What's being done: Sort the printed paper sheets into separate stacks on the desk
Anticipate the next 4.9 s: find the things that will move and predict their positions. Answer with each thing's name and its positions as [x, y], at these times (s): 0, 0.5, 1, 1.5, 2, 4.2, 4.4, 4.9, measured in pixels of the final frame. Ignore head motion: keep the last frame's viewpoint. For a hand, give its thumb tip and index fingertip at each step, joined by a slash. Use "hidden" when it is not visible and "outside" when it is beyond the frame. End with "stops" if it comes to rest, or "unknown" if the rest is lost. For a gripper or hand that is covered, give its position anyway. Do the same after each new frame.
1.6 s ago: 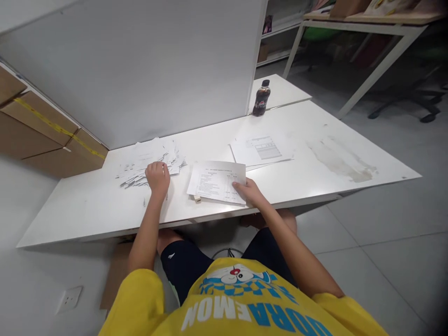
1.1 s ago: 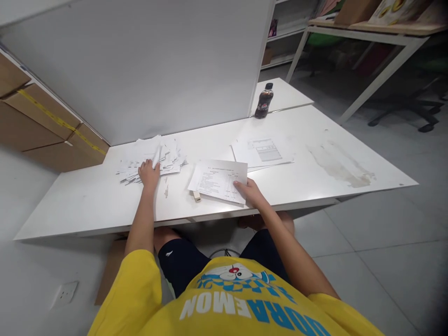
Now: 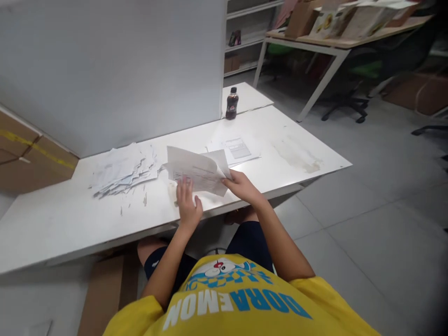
printed white paper sheets: [198, 170] [207, 178] [218, 174] [219, 173] [207, 216] [227, 157] stops
printed paper sheets with oval logo: hidden hidden hidden hidden hidden [142, 172] [172, 191] [188, 199]
left hand: [196, 196]/[192, 179] [191, 184]/[170, 173] [192, 192]/[181, 180] [197, 194]/[189, 186] [169, 217]/[167, 207] [147, 176]/[144, 173] [170, 199]/[174, 193] [185, 220]/[193, 209]
right hand: [222, 180]/[214, 176] [227, 178]/[225, 174] [230, 177]/[228, 172] [229, 176]/[226, 173] [230, 217]/[225, 210] [237, 181]/[235, 176] [213, 191]/[209, 194] [204, 199]/[203, 198]

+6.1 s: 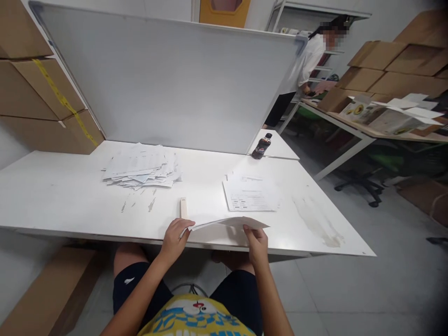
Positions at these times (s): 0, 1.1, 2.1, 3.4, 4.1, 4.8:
printed paper sheets with oval logo: [224, 228] [216, 259] [213, 241] [260, 194] stops
left hand: [190, 229]/[194, 226] [174, 211]/[175, 203] [192, 211]/[198, 208] [158, 178]/[153, 170] [154, 173]/[155, 171] [154, 179]/[156, 176]
right hand: [245, 226]/[243, 221] [241, 244]/[240, 241] [235, 238]/[233, 235] [232, 200]/[234, 193] [235, 202]/[232, 198] [235, 201]/[230, 199]

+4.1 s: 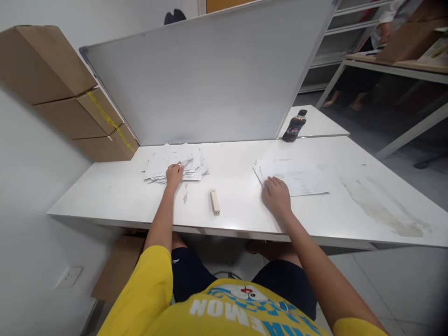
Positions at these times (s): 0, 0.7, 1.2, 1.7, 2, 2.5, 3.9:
printed paper sheets with table: hidden [174, 161] [177, 164] [209, 187] [216, 185] [231, 190] [250, 231]
left hand: [182, 167]/[183, 165] [183, 173]/[184, 170] [187, 178]/[191, 170] [214, 198]/[225, 192] [188, 196]/[198, 182] [149, 166]/[141, 153] [221, 238]/[210, 221]
right hand: [266, 187]/[262, 183] [266, 186]/[261, 185] [265, 188]/[260, 188] [234, 194]/[237, 186] [241, 195]/[244, 191] [251, 198]/[255, 198] [282, 230]/[276, 218]

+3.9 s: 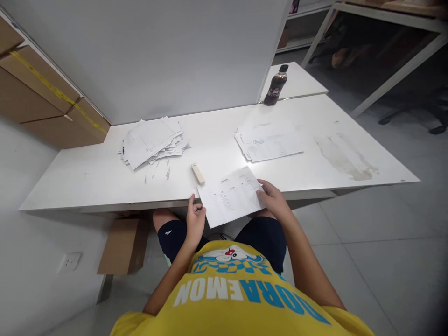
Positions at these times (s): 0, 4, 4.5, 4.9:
printed paper sheets with table: [230, 197] [235, 190] [225, 189] [225, 189]
left hand: [205, 208]/[194, 194] [203, 178]/[214, 173] [209, 171]/[212, 163] [209, 171]/[215, 169]

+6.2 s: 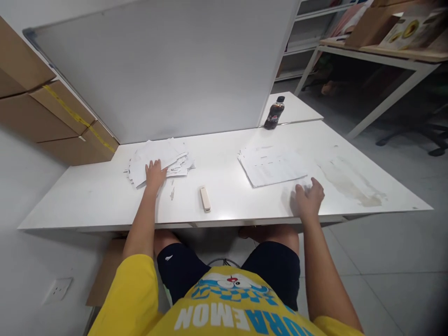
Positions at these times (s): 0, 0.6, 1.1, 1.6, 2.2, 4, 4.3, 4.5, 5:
printed paper forms: [158, 159] [214, 195] [224, 206] [227, 203] [224, 205] [223, 218] [254, 193] [254, 199] [265, 196]
loose white printed sheet: hidden [182, 192] [192, 191] [182, 163] [167, 158] hidden hidden hidden hidden
left hand: [167, 167]/[163, 160] [210, 207]/[216, 209] [187, 212]/[197, 195] [178, 169]/[186, 163] [163, 175]/[160, 163] unknown
right hand: [296, 186]/[309, 176] [245, 191]/[234, 190] [245, 204]/[243, 200] [246, 198]/[243, 202] [245, 199]/[241, 202] [256, 216]/[247, 201] [270, 203]/[269, 196] [275, 194]/[277, 190] [290, 190]/[290, 184]

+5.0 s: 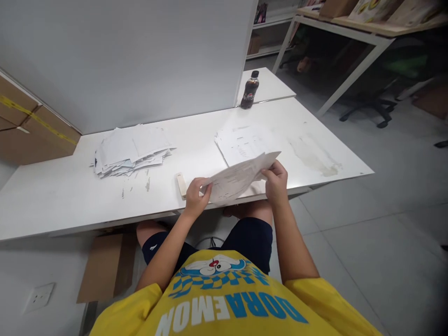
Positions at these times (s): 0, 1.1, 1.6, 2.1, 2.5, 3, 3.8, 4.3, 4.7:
printed paper forms: [238, 179] [238, 184] [222, 219] [218, 205] [218, 202] [236, 173] [247, 147] [247, 147] [245, 142]
cream stapler: [181, 185] [181, 185] [181, 185] [180, 186] [181, 186] [178, 185] [191, 188] stops
left hand: [211, 185]/[208, 179] [214, 176]/[208, 171] [191, 213]/[192, 217] [189, 208]/[188, 194] [191, 207]/[192, 192] [188, 206]/[189, 194] [133, 200]/[146, 196] [143, 164]/[139, 155] [143, 166]/[140, 154]
right hand: [260, 171]/[260, 166] [262, 170]/[262, 165] [247, 199]/[245, 193] [238, 190]/[236, 183] [237, 187]/[234, 183] [257, 161]/[254, 157] [237, 172]/[241, 164] [238, 174]/[241, 166] [233, 146]/[241, 135]

